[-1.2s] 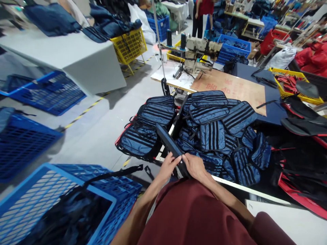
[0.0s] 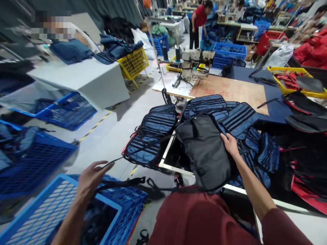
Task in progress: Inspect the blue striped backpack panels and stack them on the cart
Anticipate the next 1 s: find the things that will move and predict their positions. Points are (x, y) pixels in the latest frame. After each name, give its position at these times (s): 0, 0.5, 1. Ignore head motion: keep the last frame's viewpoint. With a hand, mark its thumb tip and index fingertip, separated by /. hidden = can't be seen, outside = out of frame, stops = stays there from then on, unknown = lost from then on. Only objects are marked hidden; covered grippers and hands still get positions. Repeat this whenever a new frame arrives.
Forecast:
blue striped backpack panel with black backing: (203, 151) (176, 151) (184, 151)
left hand: (118, 160)/(109, 159) (170, 137)/(167, 135) (189, 184)/(189, 170)
right hand: (222, 131)/(224, 139) (184, 166)/(180, 160) (194, 152)/(190, 138)

